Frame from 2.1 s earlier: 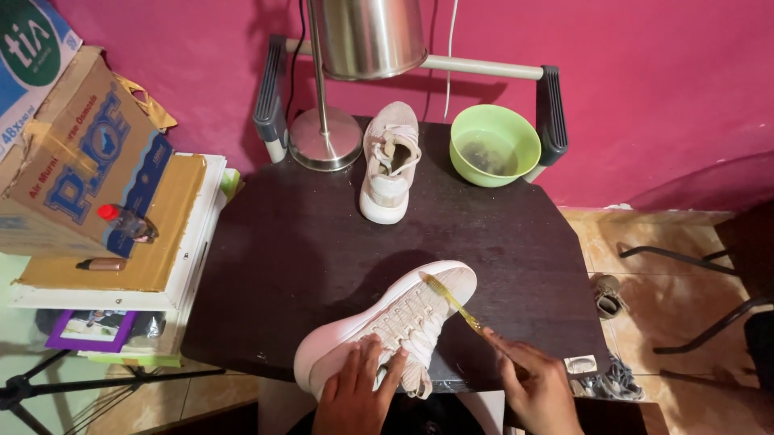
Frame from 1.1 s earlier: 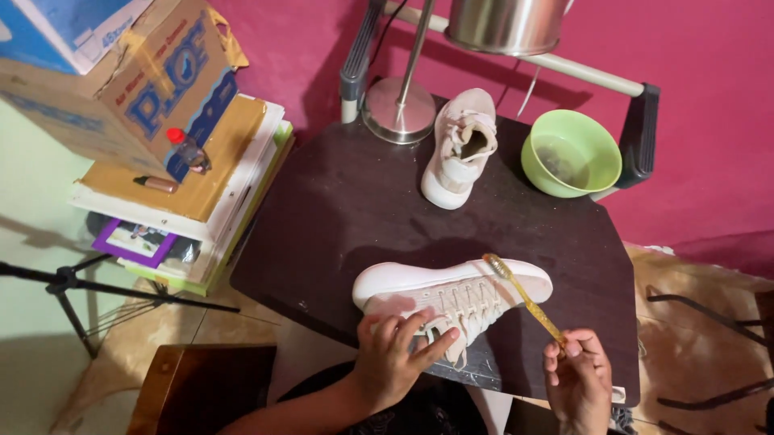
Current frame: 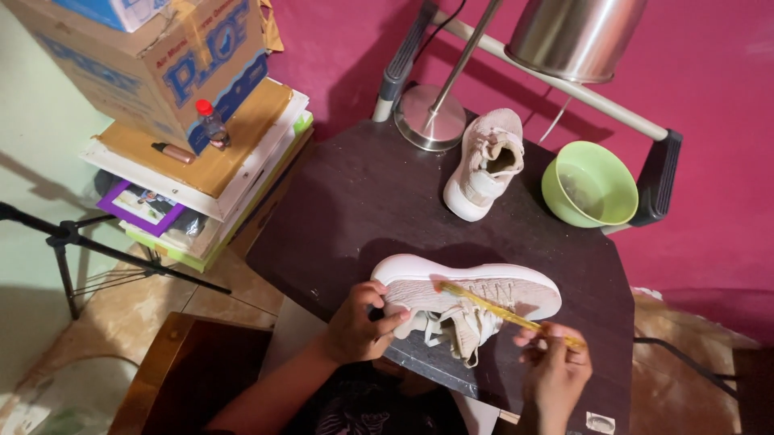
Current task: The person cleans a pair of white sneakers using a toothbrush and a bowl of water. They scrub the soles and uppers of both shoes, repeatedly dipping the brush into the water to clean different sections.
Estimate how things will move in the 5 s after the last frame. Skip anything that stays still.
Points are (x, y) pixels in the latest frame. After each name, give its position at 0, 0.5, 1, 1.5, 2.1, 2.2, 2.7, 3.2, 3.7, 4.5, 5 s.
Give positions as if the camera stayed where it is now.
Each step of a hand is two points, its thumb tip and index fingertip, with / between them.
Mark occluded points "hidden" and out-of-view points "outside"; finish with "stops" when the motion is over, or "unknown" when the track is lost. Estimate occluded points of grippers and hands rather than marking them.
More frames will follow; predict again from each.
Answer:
yellow toothbrush: (508, 314) (477, 288) (481, 275) (515, 300) (513, 314) (536, 309) (528, 305) (532, 303) (531, 307) (566, 314) (579, 304)
left hand: (391, 323)/(403, 317) (401, 317)/(406, 313) (402, 315)/(405, 311) (399, 314)/(404, 313) (397, 315)/(405, 309) (395, 316)/(405, 307) (387, 313)/(404, 312) (389, 314)/(406, 316) (388, 317)/(407, 318) (410, 331)/(425, 330) (413, 331)/(414, 318)
right hand: (557, 327)/(545, 327) (528, 288)/(518, 294) (528, 272)/(518, 277) (564, 307)/(556, 307) (567, 323)/(555, 325) (592, 319)/(582, 319) (586, 319)/(576, 320) (582, 310)/(571, 314) (578, 314)/(568, 321) (614, 334)/(610, 334) (616, 330)/(617, 332)

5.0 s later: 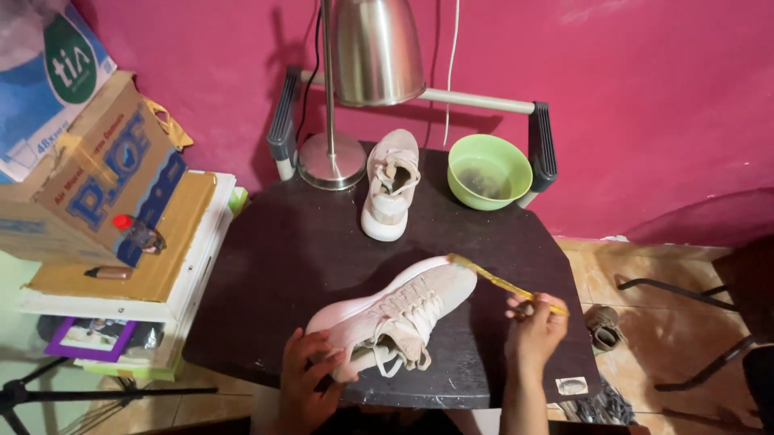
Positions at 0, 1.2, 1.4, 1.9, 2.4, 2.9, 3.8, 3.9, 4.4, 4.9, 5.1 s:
white sneaker: (394, 314) (390, 322) (388, 317) (406, 314) (443, 264) (447, 236) (446, 242) (446, 242) (446, 242) (445, 236) (442, 234)
white sneaker: (391, 184) (391, 184) (391, 184) (391, 184) (391, 184) (391, 184) (386, 190) (379, 202) (350, 270) stops
yellow toothbrush: (505, 285) (537, 180) (511, 171) (535, 197) (522, 205) (516, 207) stops
left hand: (348, 370)/(340, 358) (374, 390)/(359, 367) (354, 368)/(357, 366) (407, 378)/(372, 376) (460, 298)/(438, 288) (467, 269)/(441, 259) (375, 152)/(372, 157) (369, 157)/(366, 163) (345, 245)/(346, 232) (457, 289)/(446, 261) (448, 279)/(441, 262)
right hand: (544, 297)/(544, 298) (553, 182)/(551, 188) (525, 161)/(527, 167) (560, 219)/(561, 220) (543, 229)/(544, 229) (533, 230)/(534, 227) (537, 229)/(537, 225) (538, 229)/(537, 225) (532, 233)/(533, 227) stops

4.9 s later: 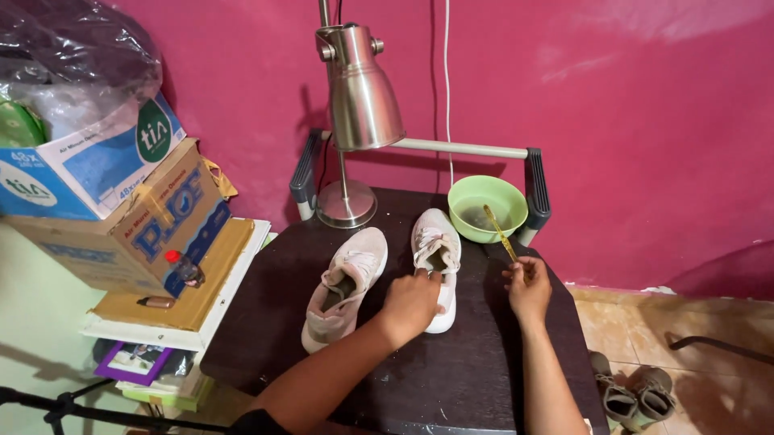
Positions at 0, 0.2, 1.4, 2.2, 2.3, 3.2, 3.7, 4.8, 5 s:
white sneaker: (435, 263) (433, 263) (424, 237) stops
white sneaker: (345, 288) (345, 288) (344, 283) (327, 288) (329, 291) (322, 294) (311, 299) (322, 308) (320, 302)
yellow toothbrush: (503, 238) (501, 237) (505, 232) (501, 232) (505, 230) (500, 234) (493, 231) (499, 230) (516, 227)
left hand: (442, 310)/(432, 284) (433, 301)/(427, 285) (349, 332)/(303, 286) (310, 315)/(268, 279) (303, 316)/(274, 284) (289, 302)/(270, 285) (265, 300)/(253, 289) (284, 318)/(273, 315) (282, 312)/(272, 313)
right hand: (518, 265)/(519, 260) (518, 264)/(517, 259) (521, 262)/(517, 257) (514, 262)/(512, 259) (520, 261)/(517, 258) (511, 264)/(514, 257) (507, 265)/(505, 254) (509, 272)/(508, 246) (520, 264)/(520, 246)

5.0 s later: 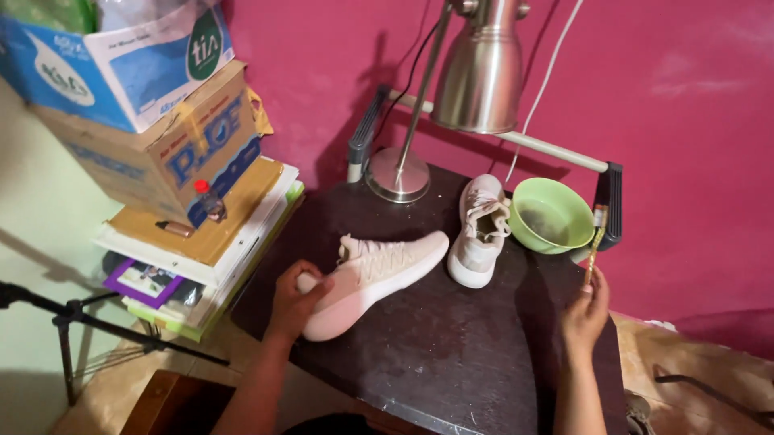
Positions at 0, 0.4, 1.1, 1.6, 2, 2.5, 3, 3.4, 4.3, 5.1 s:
yellow toothbrush: (595, 248) (507, 306) (400, 318) (384, 337) (359, 358) (572, 234) (562, 223) (582, 228) (499, 276) (427, 301)
left hand: (331, 282)/(319, 279) (336, 265)/(333, 275) (322, 267)/(327, 287) (322, 269)/(325, 290) (323, 274)/(321, 296) (315, 280)/(323, 294) (311, 281)/(320, 293) (313, 282)/(320, 293) (322, 284)/(324, 290) (323, 282)/(326, 289)
right hand: (589, 287)/(593, 268) (505, 351)/(500, 332) (425, 367)/(414, 337) (410, 385)/(399, 359) (397, 400)/(380, 377) (580, 274)/(579, 247) (573, 237)/(571, 236) (595, 252)/(585, 234) (501, 313)/(507, 280) (449, 357)/(438, 325)

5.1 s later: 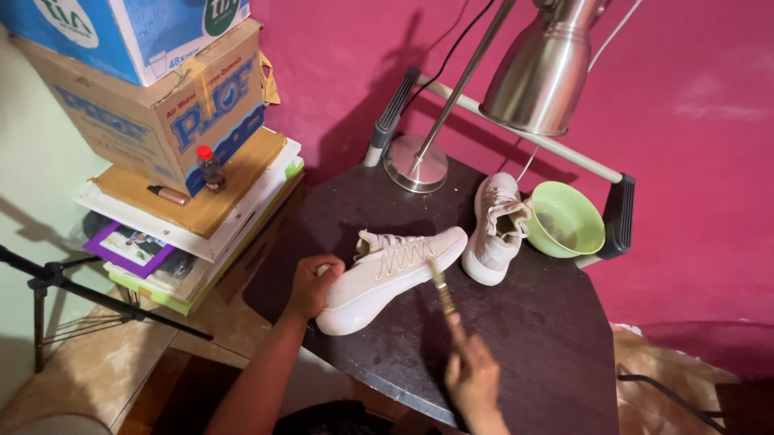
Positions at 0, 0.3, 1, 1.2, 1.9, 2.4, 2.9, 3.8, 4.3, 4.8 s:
white sneaker: (385, 275) (388, 273) (386, 281) (370, 292) (348, 303) (340, 302) (335, 302) (342, 305) (361, 299) (384, 291)
yellow toothbrush: (444, 295) (368, 341) (404, 321) (461, 297) (459, 298) (452, 302) (453, 301) (433, 318) (445, 313) (448, 306)
left hand: (341, 267)/(342, 274) (341, 267)/(342, 273) (343, 272)/(343, 279) (324, 279)/(326, 285) (294, 286)/(297, 290) (287, 284)/(289, 287) (283, 287)/(287, 290) (291, 289)/(294, 296) (310, 288)/(310, 294) (335, 288)/(336, 294)
right hand: (461, 352)/(456, 320) (401, 389)/(389, 362) (432, 372)/(419, 348) (477, 354)/(473, 322) (475, 346)/(474, 320) (468, 348)/(466, 323) (463, 353)/(467, 325) (455, 369)/(448, 385) (459, 362)/(457, 338) (461, 361)/(462, 332)

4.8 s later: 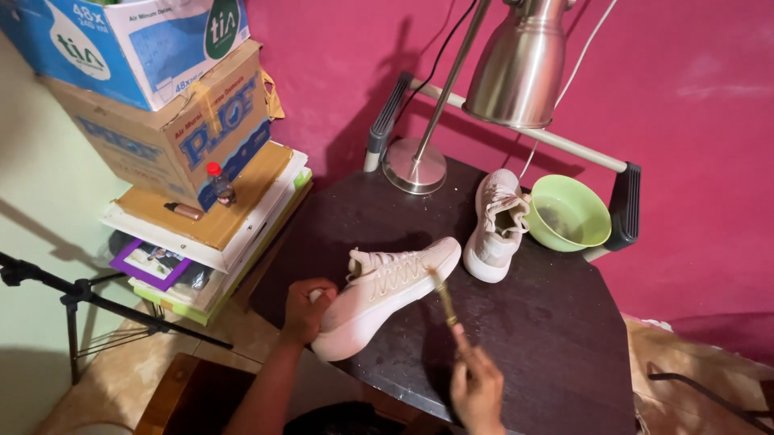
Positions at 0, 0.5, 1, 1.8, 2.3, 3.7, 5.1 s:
white sneaker: (382, 292) (386, 286) (385, 290) (375, 277) (375, 273) (379, 287) (361, 307)
yellow toothbrush: (446, 304) (429, 312) (440, 302) (410, 335) (396, 361) (387, 372) (429, 318)
left hand: (334, 292)/(336, 297) (340, 289)/(342, 298) (338, 289)/(345, 295) (333, 290)/(345, 293) (331, 287)/(344, 286) (339, 294)/(351, 298) (307, 307)/(322, 309)
right hand: (461, 359)/(461, 330) (450, 364)/(444, 334) (458, 359)/(453, 330) (434, 383)/(427, 360) (428, 407)/(416, 389) (426, 419)/(406, 396) (452, 369)/(445, 379)

